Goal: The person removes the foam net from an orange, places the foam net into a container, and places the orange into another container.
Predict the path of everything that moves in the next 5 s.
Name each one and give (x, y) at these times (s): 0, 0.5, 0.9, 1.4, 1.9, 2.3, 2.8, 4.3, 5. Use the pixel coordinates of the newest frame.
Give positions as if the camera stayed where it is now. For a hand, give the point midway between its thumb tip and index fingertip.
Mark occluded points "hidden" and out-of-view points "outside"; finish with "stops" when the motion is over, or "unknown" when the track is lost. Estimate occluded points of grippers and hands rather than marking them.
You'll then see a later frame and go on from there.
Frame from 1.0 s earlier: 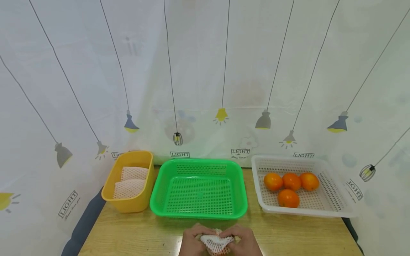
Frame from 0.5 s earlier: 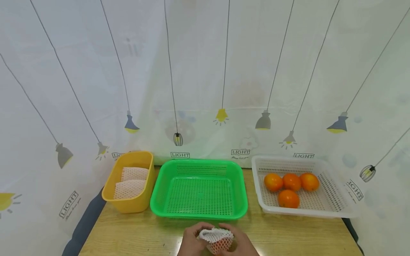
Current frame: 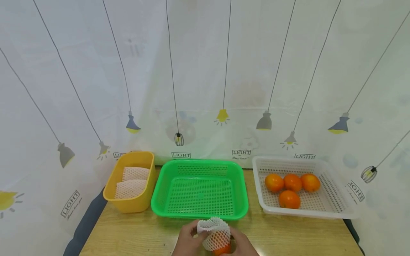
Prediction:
white foam net: (215, 233) (204, 219) (185, 197) (161, 173) (141, 160) (133, 170) stops
orange: (221, 247) (221, 243) (220, 243) (221, 242) (220, 242) (220, 242) (221, 243) (235, 220) (277, 187)
left hand: (211, 222) (201, 209) (183, 187) (158, 164) (140, 153) (136, 159) (138, 161) (181, 196) (190, 211)
right hand: (216, 232) (218, 235) (218, 235) (219, 234) (219, 235) (219, 234) (219, 235) (232, 214) (272, 183)

